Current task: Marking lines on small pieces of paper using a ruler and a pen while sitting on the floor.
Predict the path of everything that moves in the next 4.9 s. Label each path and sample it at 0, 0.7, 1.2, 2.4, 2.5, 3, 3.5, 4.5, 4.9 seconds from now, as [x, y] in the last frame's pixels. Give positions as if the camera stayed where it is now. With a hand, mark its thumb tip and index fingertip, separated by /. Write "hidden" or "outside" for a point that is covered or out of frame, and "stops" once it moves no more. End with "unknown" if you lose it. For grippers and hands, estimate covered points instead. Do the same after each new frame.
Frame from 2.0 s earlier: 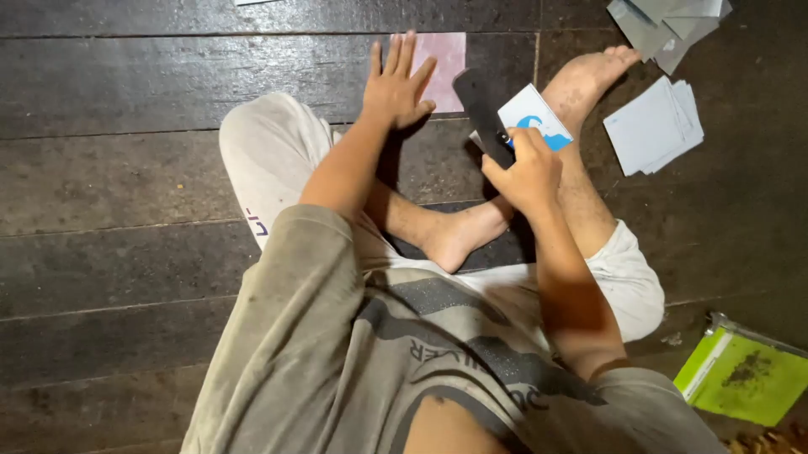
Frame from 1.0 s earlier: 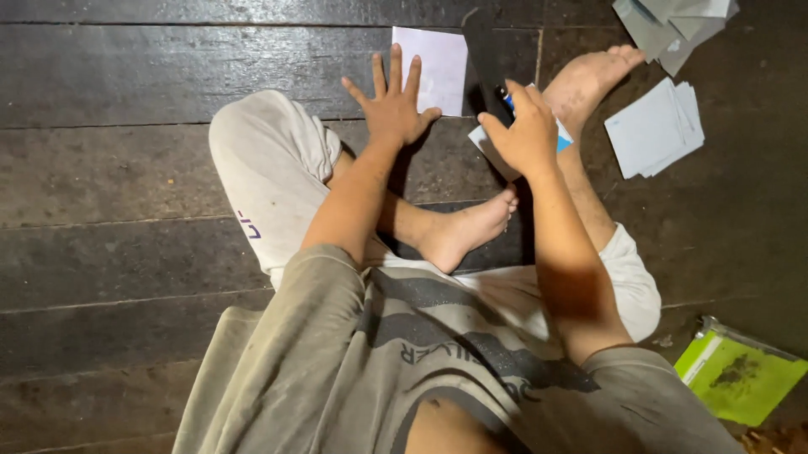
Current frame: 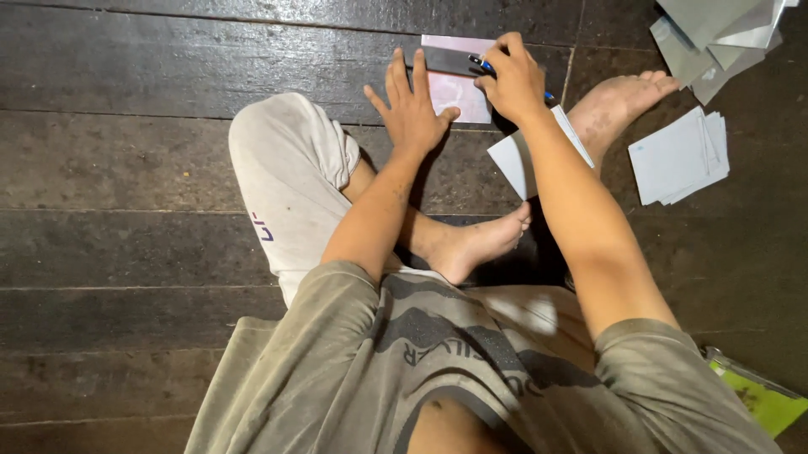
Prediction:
dark metal ruler: [465, 63] [464, 53] [464, 52] [462, 51] [464, 52] [460, 50] [464, 50] [495, 141] [495, 141]
blue pen: [508, 77] [507, 68] [508, 64] [491, 73] [477, 77] [463, 72] [532, 73] [503, 216] [546, 215]
square paper with shiny pinkish back: [457, 81] [458, 79] [458, 80] [453, 83] [453, 83] [453, 83] [453, 83] [471, 91] [463, 101]
left hand: [457, 110]/[417, 54] [459, 108]/[419, 60] [458, 107]/[419, 59] [423, 56]/[406, 34] [422, 58]/[406, 38] [423, 56]/[404, 35] [423, 56]/[407, 34] [461, 107]/[449, 50] [476, 109]/[456, 58]
right hand: [482, 80]/[485, 62] [480, 64]/[482, 53] [481, 62]/[482, 52] [483, 65]/[491, 72] [468, 75]/[480, 75] [453, 70]/[464, 72] [524, 66]/[536, 73] [479, 210]/[486, 193] [527, 205]/[536, 190]

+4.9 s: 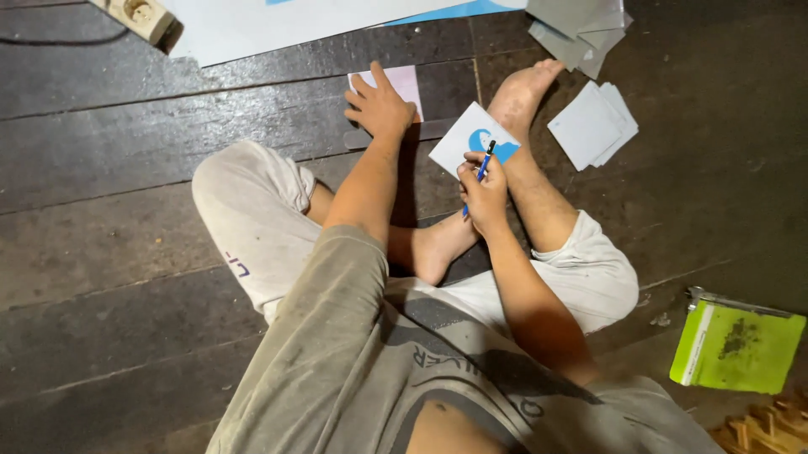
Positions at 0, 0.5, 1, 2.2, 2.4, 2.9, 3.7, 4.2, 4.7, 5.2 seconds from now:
dark metal ruler: [420, 131] [420, 131] [420, 131] [420, 131] [422, 160] [475, 190] [446, 129] [382, 91] [377, 74] [381, 72]
blue pen: [480, 177] [498, 194] [492, 201] [476, 142] [467, 164] [514, 210] [482, 146] [428, 94] [422, 81] [410, 67]
square paper with shiny pinkish back: [386, 97] [412, 86] [481, 119] hidden hidden hidden hidden hidden hidden hidden
square paper with blue portrait and shiny pinkish back: [473, 145] [473, 145] [473, 145] [410, 120] [372, 74] [380, 113] [372, 104] stops
left hand: [404, 107]/[375, 66] [418, 90]/[394, 35] [432, 90]/[433, 72] [392, 121]/[376, 86] [368, 94]/[364, 64] [401, 122]/[402, 115] [384, 140]/[347, 88] [383, 136]/[340, 84] [366, 98]/[331, 70] [347, 79]/[330, 60]
right hand: [462, 171]/[466, 157] [481, 193]/[485, 180] [501, 159]/[505, 147] [458, 165]/[476, 125] [444, 179]/[448, 148] [492, 224]/[510, 216] [464, 159]/[476, 143] [412, 100]/[402, 79] [401, 85]/[395, 61] [414, 55]/[402, 63]

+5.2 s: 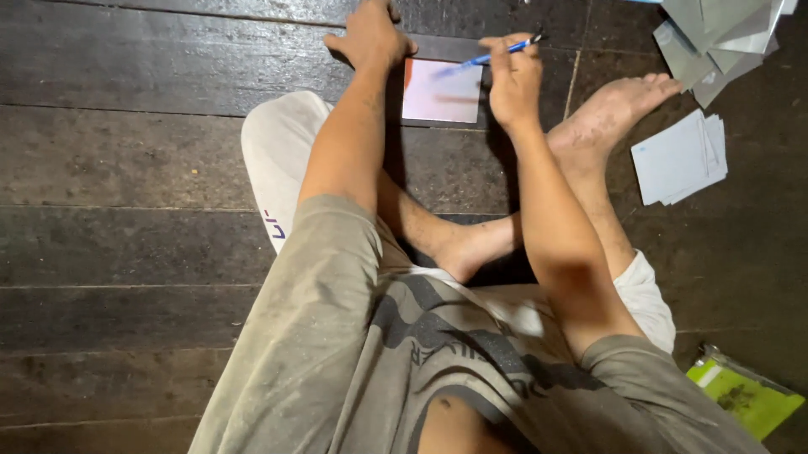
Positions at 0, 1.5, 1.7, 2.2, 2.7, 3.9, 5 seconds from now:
dark metal ruler: [452, 49] [447, 71] [454, 104] [525, 182] [536, 171] [483, 86] [471, 68]
blue pen: [490, 57] [552, 120] [519, 148] [553, 181] [555, 206] [537, 110] [523, 84]
square paper with blue portrait and shiny pinkish back: [442, 83] [442, 83] [442, 83] [436, 99] [458, 182] [458, 89] [457, 89]
left hand: [411, 49]/[397, 23] [406, 85]/[401, 49] [422, 118]/[418, 111] [446, 104]/[453, 46] [451, 184]/[459, 147] [462, 82]/[402, 50] [477, 122]/[447, 75]
right hand: [499, 46]/[481, 49] [551, 108]/[554, 95] [517, 152]/[505, 120] [526, 183]/[545, 164] [522, 202]/[548, 186] [512, 108]/[509, 81] [487, 78]/[484, 54]

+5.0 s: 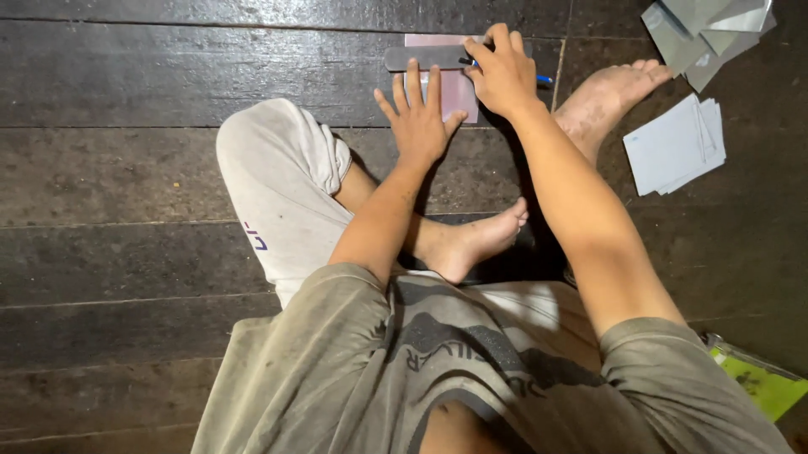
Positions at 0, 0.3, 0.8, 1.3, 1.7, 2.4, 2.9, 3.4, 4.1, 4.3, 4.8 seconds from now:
dark metal ruler: [454, 58] [449, 41] [447, 41] [443, 38] [447, 41] [468, 137] [535, 146] [512, 99] [433, 46] [436, 38] [443, 36]
blue pen: [508, 72] [494, 63] [466, 65] [443, 57] [538, 65] [535, 155] [571, 159] [554, 150] [489, 64] [493, 59] [498, 42]
square paper with blue portrait and shiny pinkish back: [442, 79] [443, 78] [437, 79] [437, 79] [437, 79] [437, 79] [431, 90] [428, 69] [430, 70] stops
left hand: [465, 113]/[432, 68] [442, 70]/[428, 39] [406, 45]/[389, 22] [403, 42]/[387, 16] [408, 44]/[394, 23] [445, 152]/[445, 123] [432, 127]/[414, 76] [436, 105]/[422, 54] [430, 99]/[395, 39] [428, 89]/[394, 41] [400, 39]/[380, 23]
right hand: [472, 68]/[467, 44] [460, 57]/[463, 25] [456, 45]/[465, 62] [440, 55]/[451, 61] [534, 58]/[544, 66] [494, 160]/[486, 128] [534, 149]/[546, 119] [521, 139]/[535, 106] [453, 62]/[443, 44] [457, 53]/[445, 34] [509, 19]/[494, 14]

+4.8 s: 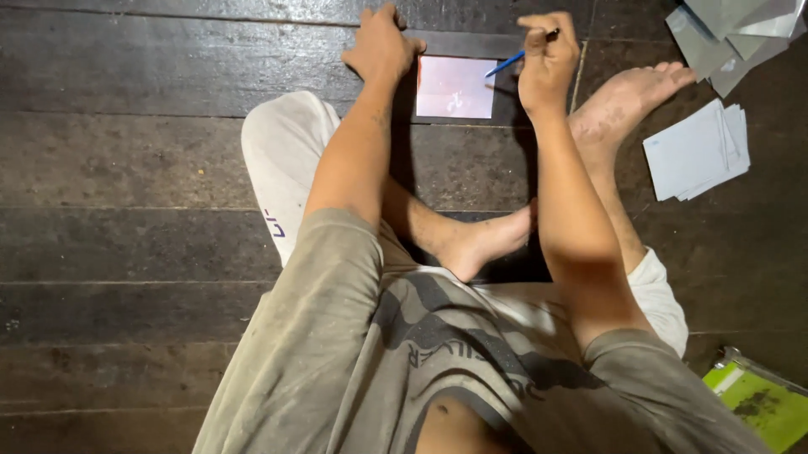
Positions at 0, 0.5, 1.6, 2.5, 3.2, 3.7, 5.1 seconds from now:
dark metal ruler: [465, 44] [460, 44] [487, 112] [558, 88] [514, 64] [454, 59] [444, 48]
blue pen: [520, 55] [464, 58] [557, 151] [584, 111] [543, 90] [533, 75] [466, 90]
square paper with blue portrait and shiny pinkish back: [456, 79] [456, 79] [456, 79] [453, 134] [440, 71] [449, 73] [445, 82]
left hand: [420, 46]/[401, 30] [422, 44]/[404, 29] [469, 80]/[467, 63] [432, 135]/[422, 120] [458, 98]/[417, 47] [453, 91]/[407, 40] [412, 48]/[394, 35]
right hand: [533, 33]/[518, 25] [463, 58]/[471, 59] [523, 134]/[522, 121] [557, 122]/[580, 107] [521, 103]/[538, 77] [485, 81]/[481, 50] [590, 93]/[678, 79]

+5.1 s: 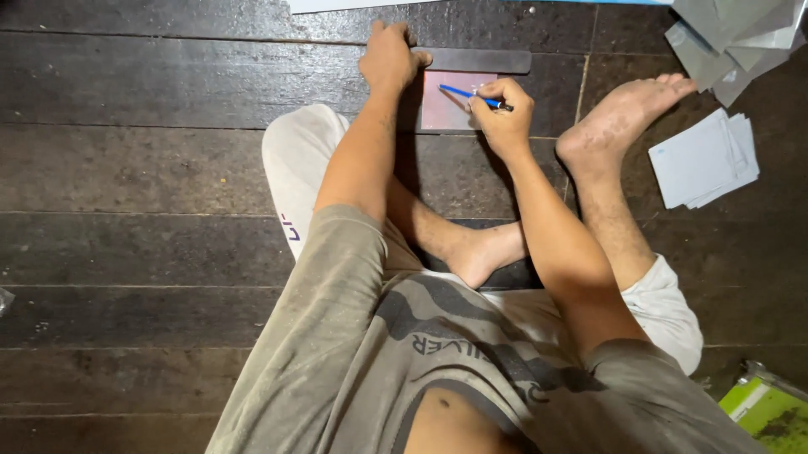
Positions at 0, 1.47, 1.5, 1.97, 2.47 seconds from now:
dark metal ruler: [457, 59] [460, 59] [462, 70] [472, 130] [497, 156]
blue pen: [476, 98] [558, 94] [557, 100] [528, 108] [535, 177]
square paper with blue portrait and shiny pinkish back: [458, 92] [458, 92] [458, 92] [454, 95] [461, 109]
left hand: [426, 60]/[410, 48] [442, 85]/[419, 47] [440, 89]/[419, 53] [444, 105]/[421, 87] [447, 102]/[431, 81]
right hand: [597, 100]/[686, 86] [566, 91]/[574, 82] [567, 94]/[574, 83] [517, 113]/[518, 90] [584, 123]/[675, 109]

